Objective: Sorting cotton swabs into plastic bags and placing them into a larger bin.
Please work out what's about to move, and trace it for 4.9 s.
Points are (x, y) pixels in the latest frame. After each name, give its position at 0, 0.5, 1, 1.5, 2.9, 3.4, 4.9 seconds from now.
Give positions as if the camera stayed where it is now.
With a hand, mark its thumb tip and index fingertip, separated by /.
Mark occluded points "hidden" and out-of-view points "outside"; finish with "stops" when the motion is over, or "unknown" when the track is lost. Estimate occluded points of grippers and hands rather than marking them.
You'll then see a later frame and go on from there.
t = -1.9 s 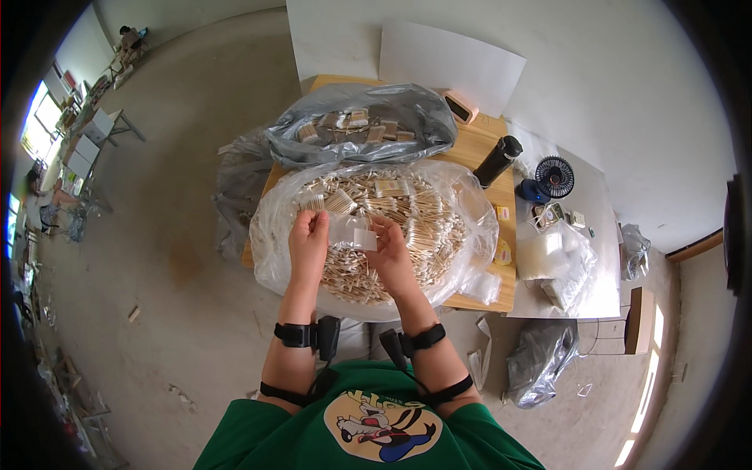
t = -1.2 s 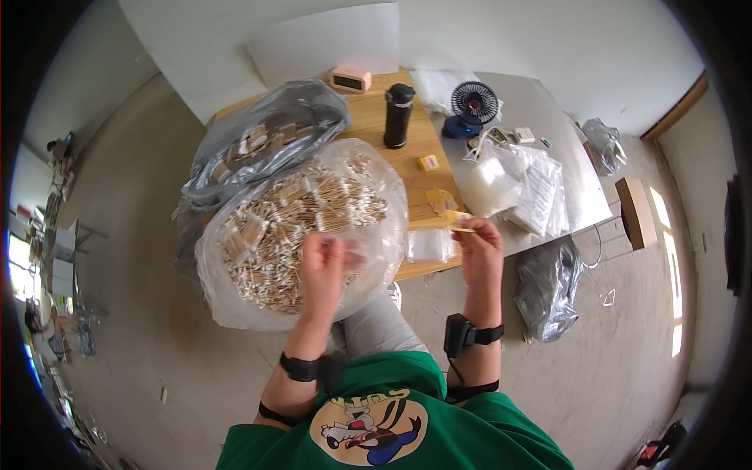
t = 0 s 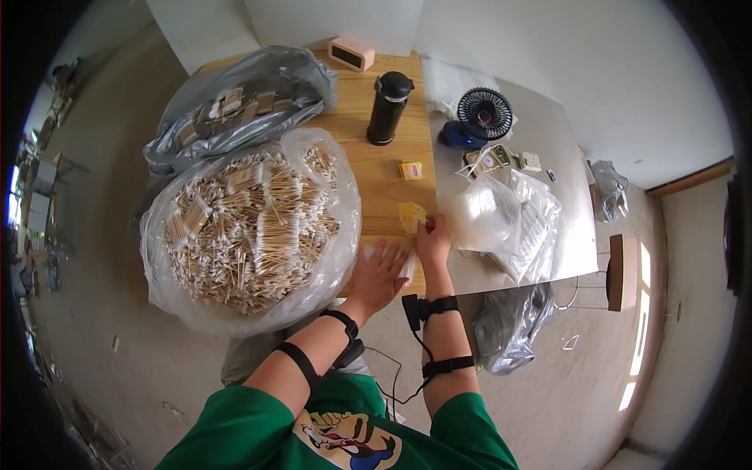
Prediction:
small clear plastic bag: (180, 227) (180, 227) (180, 227) (185, 223) hidden hidden (233, 263)
bunch of cotton swabs: (180, 227) (180, 227) (180, 227) (185, 223) hidden hidden (236, 269)
left hand: (406, 278)/(405, 252) (410, 273)/(407, 244) (353, 268)/(358, 234) (204, 240)/(196, 220) (229, 233)/(240, 236) (238, 250)/(242, 246) (230, 248)/(223, 247)
right hand: (420, 223)/(429, 218) (443, 238)/(447, 240) (450, 301)/(452, 300) (420, 280)/(424, 280) (235, 263)/(235, 256) (263, 248)/(261, 233) (241, 238)/(245, 241)

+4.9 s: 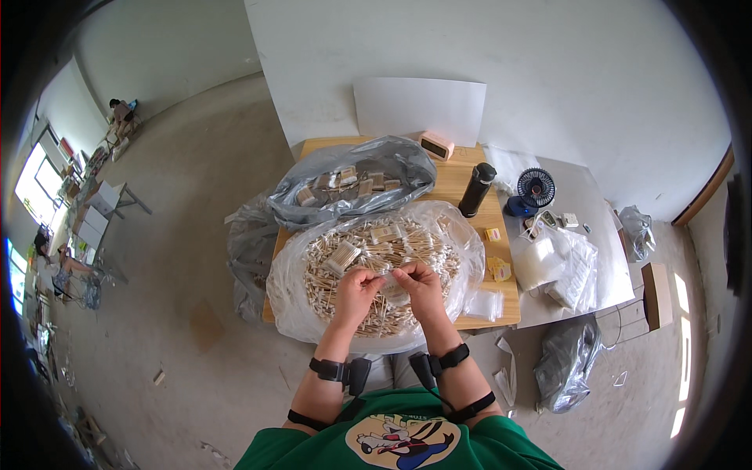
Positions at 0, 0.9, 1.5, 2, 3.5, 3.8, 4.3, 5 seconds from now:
small clear plastic bag: (391, 288) (381, 287) (369, 284) (356, 274) (498, 300) (494, 301) (496, 300) hidden
yellow paper label: hidden (382, 288) (370, 284) (359, 279) (517, 312) (500, 274) hidden hidden
left hand: (384, 280)/(377, 279) (361, 271)/(361, 282) (346, 270)/(341, 280) (344, 261)/(336, 267) (478, 301)/(477, 284) (486, 309)/(484, 290) (491, 309)/(489, 289) (445, 276)/(446, 259)
right hand: (396, 271)/(398, 275) (399, 274)/(397, 279) (410, 265)/(412, 273) (391, 272)/(385, 273) (519, 306)/(520, 307) (500, 273)/(504, 270) (512, 289)/(514, 287) (526, 311)/(529, 311)

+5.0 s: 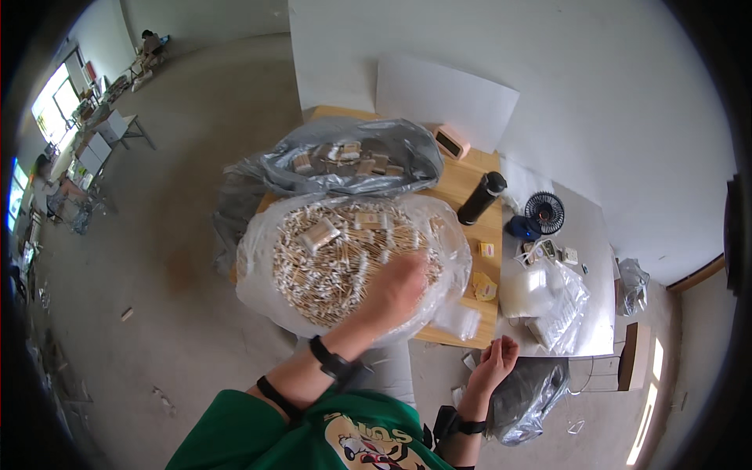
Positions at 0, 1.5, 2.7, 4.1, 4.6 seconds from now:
small clear plastic bag: (320, 235) (366, 269) (372, 283) (373, 267) (364, 279)
bunch of cotton swabs: (320, 235) (365, 272) hidden (372, 266) (364, 284)
left hand: (420, 282)/(425, 265) (358, 264)/(365, 275) (371, 285)/(365, 285) (349, 260)/(350, 262) (357, 273)/(354, 265)
right hand: (499, 339)/(503, 340) (392, 270)/(402, 260) (375, 288)/(382, 273) (388, 285)/(395, 271) (375, 271)/(376, 266)

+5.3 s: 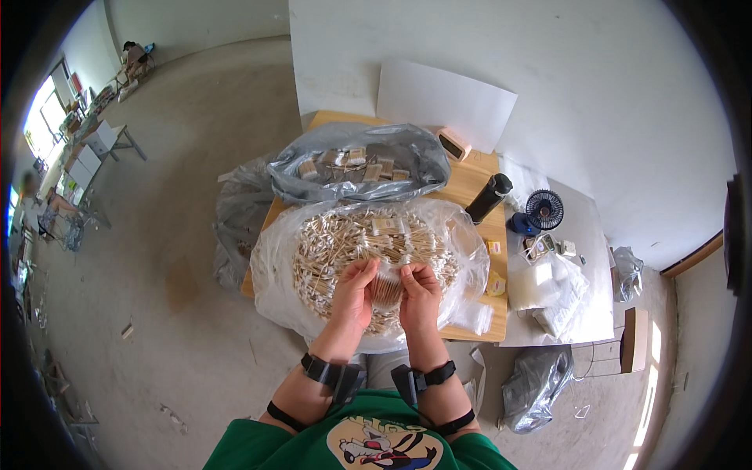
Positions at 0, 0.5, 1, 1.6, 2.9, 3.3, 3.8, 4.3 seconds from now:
small clear plastic bag: (387, 286) (386, 271) (378, 266) (357, 270) (389, 283) (472, 314) stops
yellow paper label: hidden hidden (376, 259) (360, 269) (446, 288) (516, 350) (499, 313) (484, 281)
bunch of cotton swabs: (387, 289) (386, 278) (391, 275) (402, 276) hidden hidden hidden hidden
left hand: (372, 261)/(372, 260) (375, 264)/(370, 269) (368, 263)/(367, 268) (341, 255)/(341, 261) (381, 279)/(381, 267) (467, 316)/(468, 307) (474, 319)/(475, 298) (474, 323)/(474, 303)
right hand: (406, 267)/(407, 268) (405, 259)/(405, 258) (414, 267)/(405, 273) (421, 262)/(415, 270) (450, 290)/(459, 280) (522, 352)/(527, 349) (501, 315)/(504, 311) (488, 283)/(491, 277)

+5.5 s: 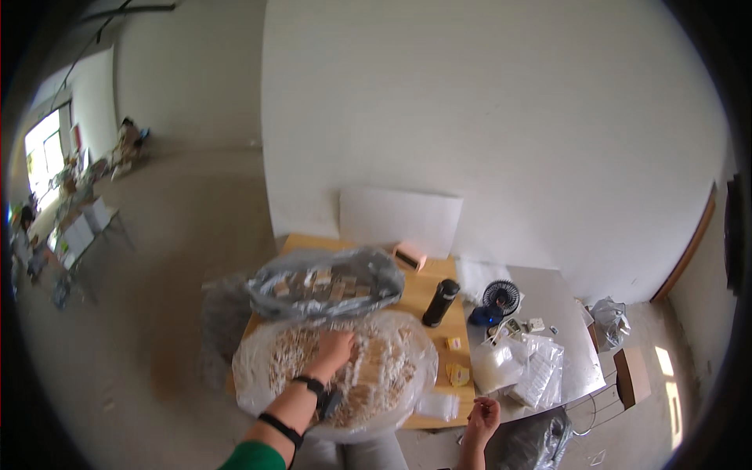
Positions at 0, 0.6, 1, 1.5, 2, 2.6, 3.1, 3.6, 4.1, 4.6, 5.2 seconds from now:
small clear plastic bag: (349, 344) (341, 367) (326, 378) (330, 373) (330, 374) (335, 379) (337, 366) (338, 382) (342, 391) (332, 364) (333, 373)
bunch of cotton swabs: (349, 344) (342, 365) (338, 366) (334, 368) (329, 366) (333, 375) (337, 366) (339, 387) (343, 396) (336, 365) (338, 373)
left hand: (353, 340)/(350, 341) (329, 371)/(329, 367) (321, 374)/(315, 377) (311, 376)/(316, 381) (333, 381)/(328, 384) (334, 389)/(327, 389) (319, 364)/(319, 362) (334, 374)/(330, 374) (345, 374)/(340, 373) (321, 359)/(317, 361) (327, 357)/(322, 368)
right hand: (479, 403)/(479, 401) (353, 361)/(359, 352) (335, 378)/(335, 373) (329, 395)/(324, 382) (340, 386)/(336, 376) (352, 382)/(350, 373) (360, 377)/(359, 366) (351, 374)/(354, 374) (357, 368)/(359, 372) (360, 364)/(353, 366) (355, 363)/(350, 369)

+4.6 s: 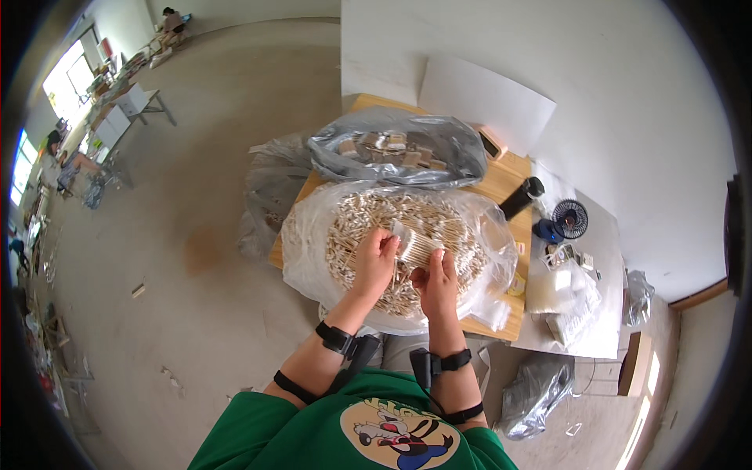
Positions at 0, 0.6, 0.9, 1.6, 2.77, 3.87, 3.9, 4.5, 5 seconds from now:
small clear plastic bag: (412, 246) (409, 256) (393, 247) (365, 240) (436, 285) (493, 317) (493, 316) (492, 320) hidden
yellow paper label: hidden hidden (393, 246) (364, 242) (534, 268) (518, 284) (516, 283) (511, 304) (513, 304)
bunch of cotton swabs: (417, 248) (415, 257) (431, 256) (420, 236) hidden hidden hidden hidden hidden
left hand: (397, 237)/(390, 239) (404, 236)/(395, 247) (376, 225)/(366, 239) (346, 221)/(341, 235) (427, 272)/(425, 272) (492, 319)/(496, 298) (493, 319)/(496, 298) (491, 321)/(493, 300) (504, 324)/(509, 303)
right hand: (439, 250)/(429, 252) (433, 248)/(424, 254) (446, 239)/(439, 248) (426, 236)/(425, 229) (531, 282)/(536, 272) (515, 287)/(519, 283) (514, 285)/(518, 281) (512, 311)/(514, 307) (516, 308)/(517, 307)

